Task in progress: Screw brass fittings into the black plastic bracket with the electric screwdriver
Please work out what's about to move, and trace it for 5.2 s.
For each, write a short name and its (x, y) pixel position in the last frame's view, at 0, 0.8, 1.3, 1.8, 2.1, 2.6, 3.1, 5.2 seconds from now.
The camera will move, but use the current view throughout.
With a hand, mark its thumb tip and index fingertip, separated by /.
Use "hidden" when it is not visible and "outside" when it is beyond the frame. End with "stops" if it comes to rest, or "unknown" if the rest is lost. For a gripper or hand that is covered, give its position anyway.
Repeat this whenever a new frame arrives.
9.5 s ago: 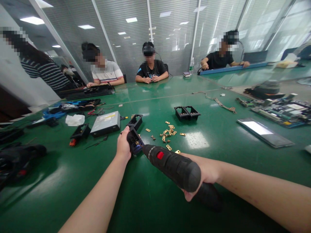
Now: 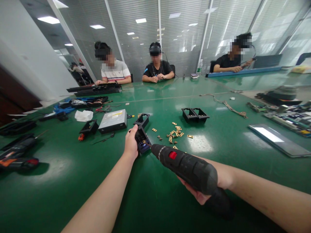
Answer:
black electric screwdriver with red switch: (187, 167) (186, 168) (184, 168) (184, 169) (184, 169) (184, 169) (184, 169) (181, 172)
right hand: (202, 219)/(187, 187) (203, 221)/(191, 191) (200, 224)/(183, 189) (205, 227)/(182, 190) (201, 224)/(184, 189) (203, 227)/(180, 189) (204, 228)/(183, 189) (199, 221)/(181, 187)

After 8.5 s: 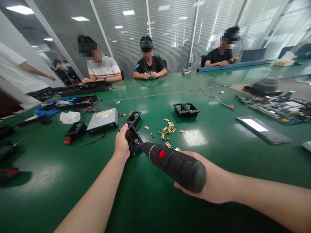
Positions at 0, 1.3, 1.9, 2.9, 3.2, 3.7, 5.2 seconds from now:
black electric screwdriver with red switch: (176, 166) (175, 164) (174, 167) (174, 173) stops
right hand: (173, 190)/(171, 175) (175, 192)/(170, 178) (173, 191)/(171, 174) (179, 208)/(170, 186) (177, 203)/(171, 187) (184, 209)/(169, 191) (181, 206)/(169, 190)

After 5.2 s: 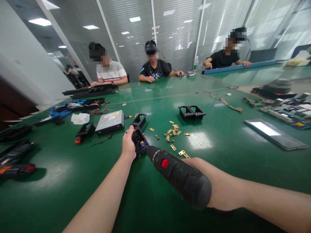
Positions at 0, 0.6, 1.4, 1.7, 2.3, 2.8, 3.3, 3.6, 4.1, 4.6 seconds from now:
right hand: (187, 209)/(175, 192) (183, 216)/(171, 190) (179, 222)/(165, 189) (183, 214)/(171, 190) (188, 215)/(177, 190) (183, 216)/(177, 189) (183, 218)/(173, 187) (183, 219)/(176, 188) (185, 214)/(178, 191) (184, 215)/(178, 190)

